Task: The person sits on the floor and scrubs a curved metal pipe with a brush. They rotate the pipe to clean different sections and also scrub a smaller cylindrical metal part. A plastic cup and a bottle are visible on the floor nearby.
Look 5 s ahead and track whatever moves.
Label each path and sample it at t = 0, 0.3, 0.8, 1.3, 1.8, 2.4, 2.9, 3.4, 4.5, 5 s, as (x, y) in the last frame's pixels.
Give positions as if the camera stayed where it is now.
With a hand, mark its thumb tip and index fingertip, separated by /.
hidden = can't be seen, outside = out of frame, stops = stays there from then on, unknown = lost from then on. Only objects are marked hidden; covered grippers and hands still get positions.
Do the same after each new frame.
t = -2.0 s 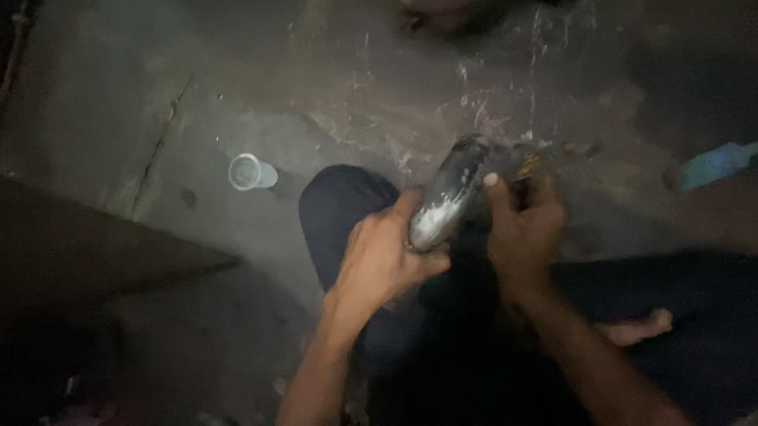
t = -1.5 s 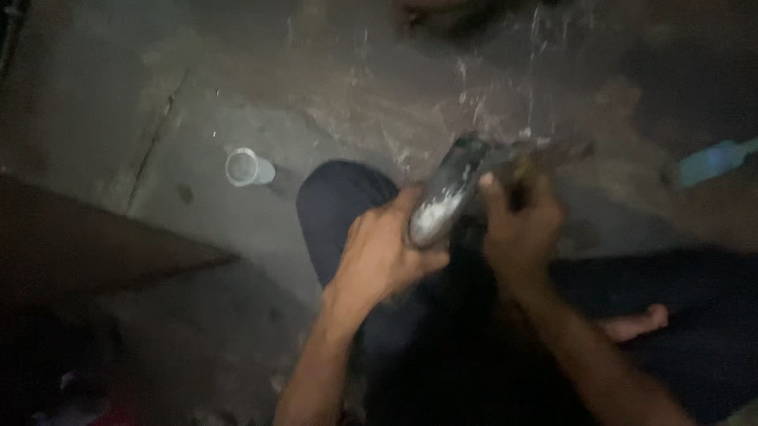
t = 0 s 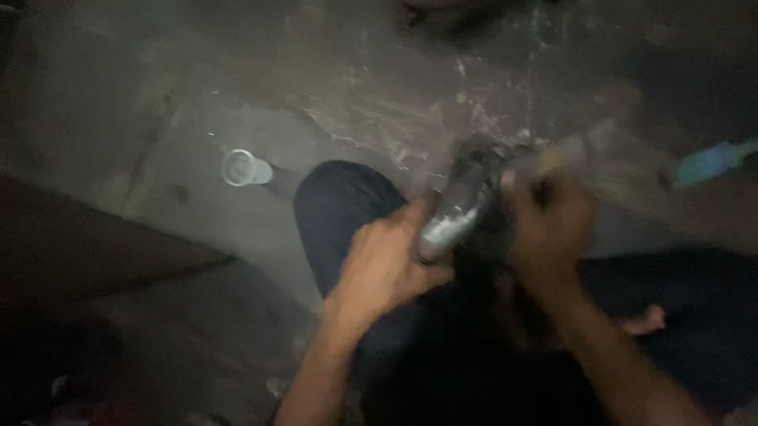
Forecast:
curved metal pipe: (457, 211) (458, 212) (457, 214) (460, 216) (454, 216) (450, 212) (457, 202) (528, 150) (594, 158) (583, 154)
flat metal scraper blade: (561, 154) (563, 134) (562, 147) (565, 159) (546, 169) (553, 167) (541, 175) (741, 253) (727, 304) (732, 287)
left hand: (443, 273)/(431, 202) (440, 273)/(429, 205) (436, 271)/(430, 208) (442, 275)/(432, 213) (439, 277)/(430, 208) (440, 272)/(430, 205) (440, 270)/(431, 207) (488, 212)/(500, 133) (634, 213)/(611, 208) (529, 151)/(566, 107)
right hand: (511, 184)/(522, 174) (518, 165)/(522, 174) (517, 161)/(516, 168) (522, 167)/(522, 171) (512, 170)/(510, 170) (507, 186)/(509, 194) (512, 190)/(513, 196) (700, 260)/(693, 266) (679, 300)/(686, 292) (685, 293)/(689, 283)

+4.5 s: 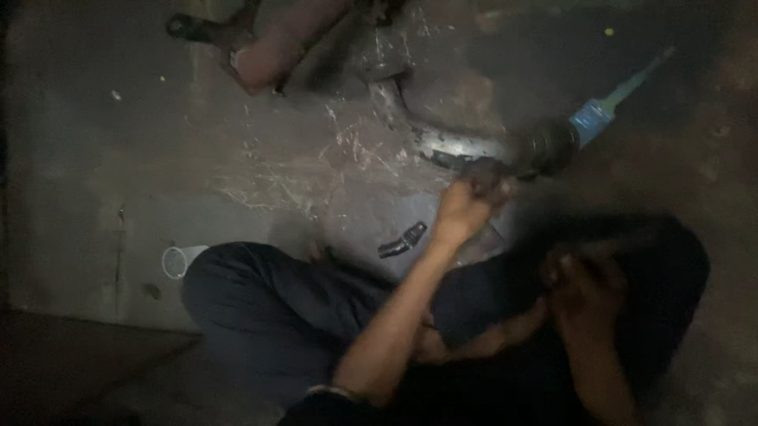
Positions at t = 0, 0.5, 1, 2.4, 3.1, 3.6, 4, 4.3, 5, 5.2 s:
curved metal pipe: (464, 149) (460, 148) (438, 146) (457, 172) (466, 164) (461, 170) stops
flat metal scraper blade: (604, 248) (604, 232) (549, 213) (520, 136) (547, 107) (523, 121) (516, 119) (549, 95) (537, 125) (549, 112)
left hand: (508, 188)/(498, 188) (417, 157)/(430, 113) (436, 188)/(411, 154) (424, 199)/(439, 159) (424, 202)/(439, 173) (433, 205)/(438, 164) (426, 199)/(440, 162) (439, 198)/(440, 160) (425, 201)/(438, 163) (424, 203)/(438, 164)
right hand: (566, 256)/(571, 247) (570, 248)/(572, 238) (544, 206)/(543, 209) (490, 134)/(505, 147) (507, 131)/(523, 146) (496, 139)/(525, 133) (488, 127)/(512, 137) (515, 103)/(543, 105) (507, 129)/(534, 118) (507, 136)/(537, 135)

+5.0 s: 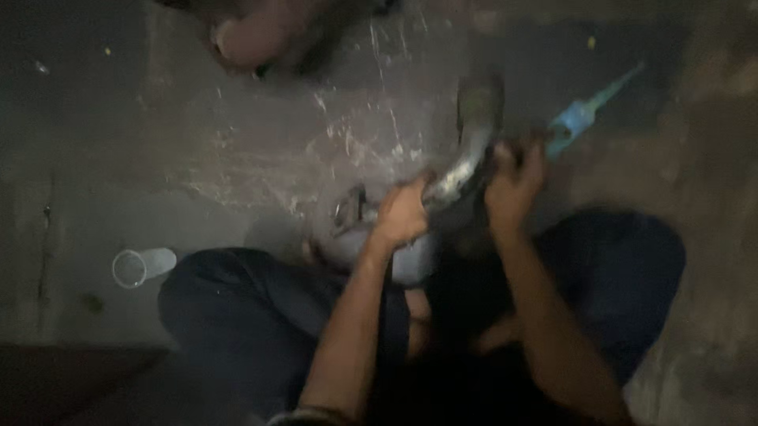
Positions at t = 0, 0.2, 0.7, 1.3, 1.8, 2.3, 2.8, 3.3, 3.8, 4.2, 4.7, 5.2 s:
flat metal scraper blade: (529, 140) (541, 128) (536, 145) (535, 143) (533, 155) (545, 143) (554, 130) (556, 137) (555, 148) (554, 128) (539, 155) (529, 169)
left hand: (422, 210)/(433, 172) (420, 212)/(433, 174) (431, 211)/(439, 174) (423, 215)/(437, 179) (423, 209)/(440, 173) (429, 212)/(438, 182) (437, 217)/(438, 179) (427, 222)/(436, 184) (431, 213)/(444, 174) (439, 215)/(437, 174) (431, 215)/(443, 169) (429, 211)/(441, 172)
right hand: (503, 142)/(526, 133) (503, 150)/(526, 149) (500, 153)/(510, 154) (505, 156)/(515, 156) (500, 151)/(506, 152) (509, 145)/(520, 142) (511, 145)/(528, 146) (508, 149)/(526, 144) (509, 144)/(530, 138) (512, 155)/(542, 144) (502, 155)/(513, 155) (502, 160)/(509, 163)

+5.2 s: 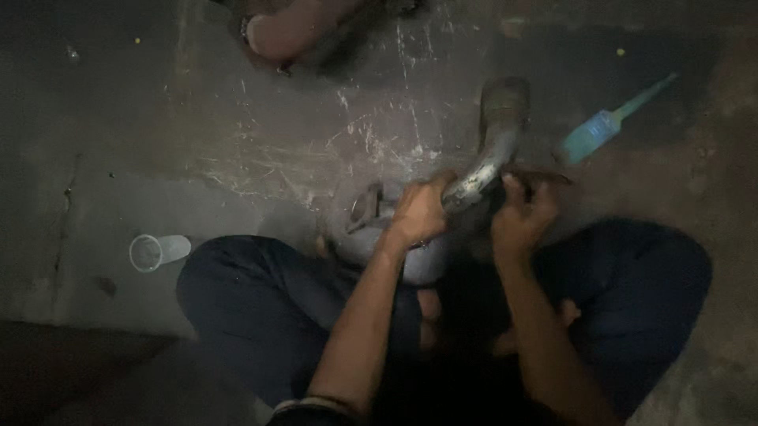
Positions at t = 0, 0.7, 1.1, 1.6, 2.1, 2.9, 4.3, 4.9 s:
curved metal pipe: (476, 181) (478, 176) (476, 176) (480, 172) (492, 170) (504, 177) (508, 167) (509, 172)
flat metal scraper blade: (539, 178) (549, 153) (529, 174) (529, 129) (527, 130) (568, 142) (546, 171) (558, 174)
left hand: (436, 215)/(451, 176) (437, 210)/(449, 182) (445, 195)/(458, 167) (448, 193)/(458, 165) (462, 199)/(469, 170) (468, 201)/(482, 160) (474, 198)/(482, 160) (472, 198)/(485, 166)
right hand: (512, 167)/(520, 171) (515, 171)/(531, 194) (502, 166)/(516, 178) (498, 164)/(522, 158) (507, 150)/(523, 137) (528, 175)/(544, 175) (529, 179)/(538, 182) (542, 182)/(547, 183)

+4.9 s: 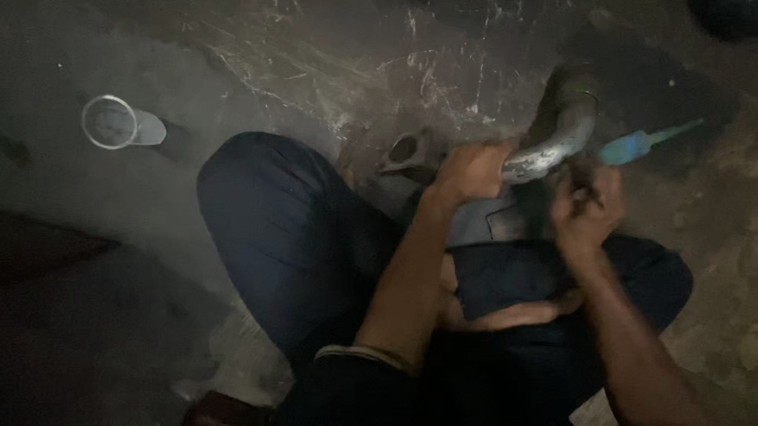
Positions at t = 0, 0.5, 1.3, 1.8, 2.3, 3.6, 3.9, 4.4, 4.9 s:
curved metal pipe: (535, 162) (533, 160) (534, 159) (534, 158) (527, 158) (517, 151) (513, 151) (511, 146) (505, 149)
flat metal scraper blade: (580, 178) (573, 184) (573, 186) (586, 178) (590, 181) (587, 170) (577, 168) (572, 162) (566, 160)
left hand: (491, 176)/(511, 149) (492, 183)/(511, 144) (488, 180)/(512, 144) (489, 189)/(510, 142) (483, 177)/(502, 145) (474, 165)/(497, 136) (469, 162)/(492, 139) (471, 161)/(490, 134) (472, 181)/(484, 136)
right hand: (561, 181)/(567, 183) (560, 177)/(570, 181) (564, 173)/(574, 177) (570, 170)/(583, 163) (570, 170)/(588, 170) (572, 151)/(580, 164) (567, 153)/(574, 156) (565, 144)/(571, 145) (558, 142)/(572, 141)

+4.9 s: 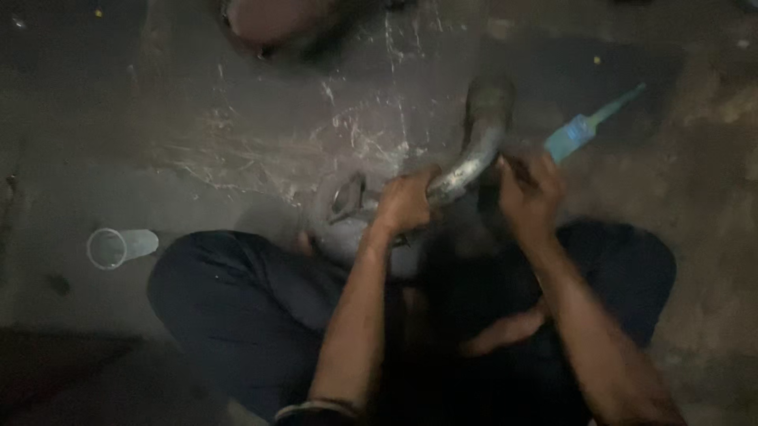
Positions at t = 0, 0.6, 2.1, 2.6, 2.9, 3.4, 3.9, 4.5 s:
left hand: (438, 214)/(438, 170) (439, 215)/(438, 168) (435, 211)/(436, 171) (421, 197)/(437, 159) (419, 201)/(436, 168) (417, 199)/(434, 164) (432, 213)/(429, 177) (433, 210)/(434, 169)
right hand: (504, 158)/(518, 153) (503, 163)/(513, 166) (502, 172)/(508, 171) (495, 172)/(500, 172) (500, 173)/(510, 169) (503, 168)/(508, 165) (505, 171)/(509, 172) (501, 166)/(509, 166)

